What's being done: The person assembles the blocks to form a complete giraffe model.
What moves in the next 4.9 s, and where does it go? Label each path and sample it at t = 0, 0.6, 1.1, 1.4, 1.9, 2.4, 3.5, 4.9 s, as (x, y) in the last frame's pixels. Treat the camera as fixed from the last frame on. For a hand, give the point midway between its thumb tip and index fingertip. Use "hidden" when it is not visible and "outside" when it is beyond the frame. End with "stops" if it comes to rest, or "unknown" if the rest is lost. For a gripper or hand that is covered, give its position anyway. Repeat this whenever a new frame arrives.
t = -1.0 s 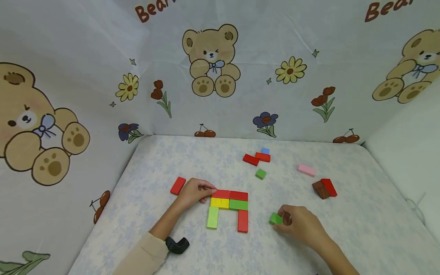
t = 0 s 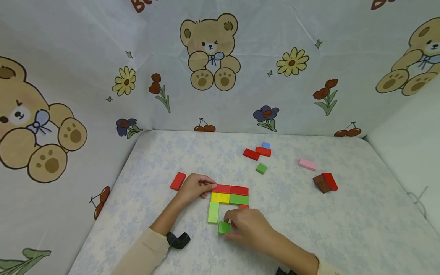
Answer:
small green square block: (224, 228) (219, 231) (216, 231) (214, 230) stops
right hand: (228, 234) (222, 237) (223, 238) (223, 237) (222, 238) (221, 238) (260, 166) (262, 169)

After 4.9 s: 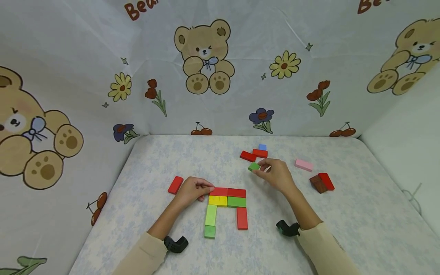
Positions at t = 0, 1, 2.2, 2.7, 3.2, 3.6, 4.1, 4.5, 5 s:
small green square block: (254, 167) (255, 209) (247, 237) (244, 235) stops
right hand: (259, 170) (260, 213) (253, 243) (251, 241) (248, 241) (249, 241) (250, 243) (250, 243) (253, 232)

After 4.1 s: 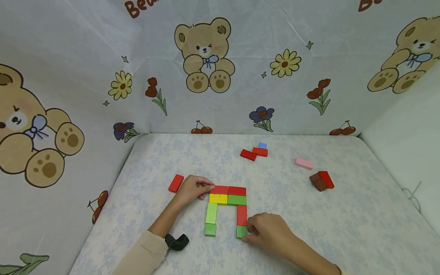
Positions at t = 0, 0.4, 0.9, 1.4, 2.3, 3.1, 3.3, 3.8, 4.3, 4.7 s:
orange-red rectangular block: (260, 152) (260, 152) (260, 152) (260, 152) (259, 151) (262, 157) (262, 164) (258, 187) (258, 191) (256, 194)
right hand: (250, 240) (250, 240) (253, 229) (259, 179) (266, 153) (270, 160) (270, 166) (265, 185) (265, 192) (260, 196)

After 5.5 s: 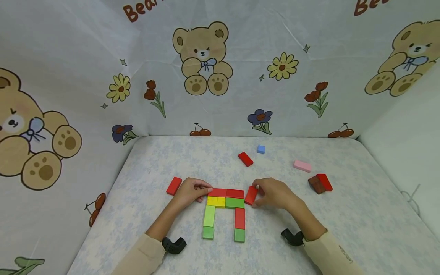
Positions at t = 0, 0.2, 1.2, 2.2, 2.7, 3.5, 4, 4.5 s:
red rectangular block: (245, 159) (245, 159) (245, 159) (245, 159) (245, 159) (256, 170) (259, 176) (259, 176)
right hand: (256, 199) (255, 199) (257, 190) (250, 157) (249, 160) (261, 172) (263, 178) (265, 174)

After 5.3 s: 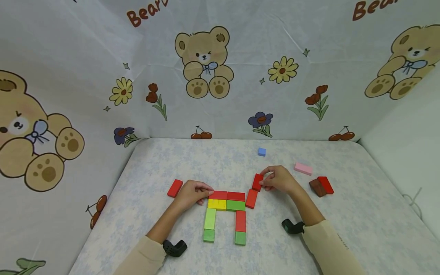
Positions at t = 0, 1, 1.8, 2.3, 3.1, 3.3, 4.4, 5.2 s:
pink rectangular block: (303, 168) (303, 168) (302, 167) (301, 167) (302, 168) (301, 169) (275, 174) (273, 174)
right hand: (263, 180) (261, 181) (296, 161) (304, 165) (307, 169) (305, 170) (283, 170) (282, 173)

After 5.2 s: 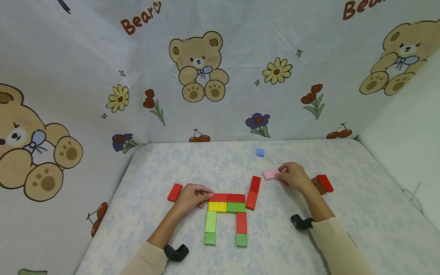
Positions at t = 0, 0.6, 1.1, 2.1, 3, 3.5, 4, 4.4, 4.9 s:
pink rectangular block: (272, 174) (266, 172) (260, 170) stops
right hand: (280, 173) (272, 168) (265, 165) (260, 166) (262, 165) (273, 162) (306, 164) (328, 174) (326, 181)

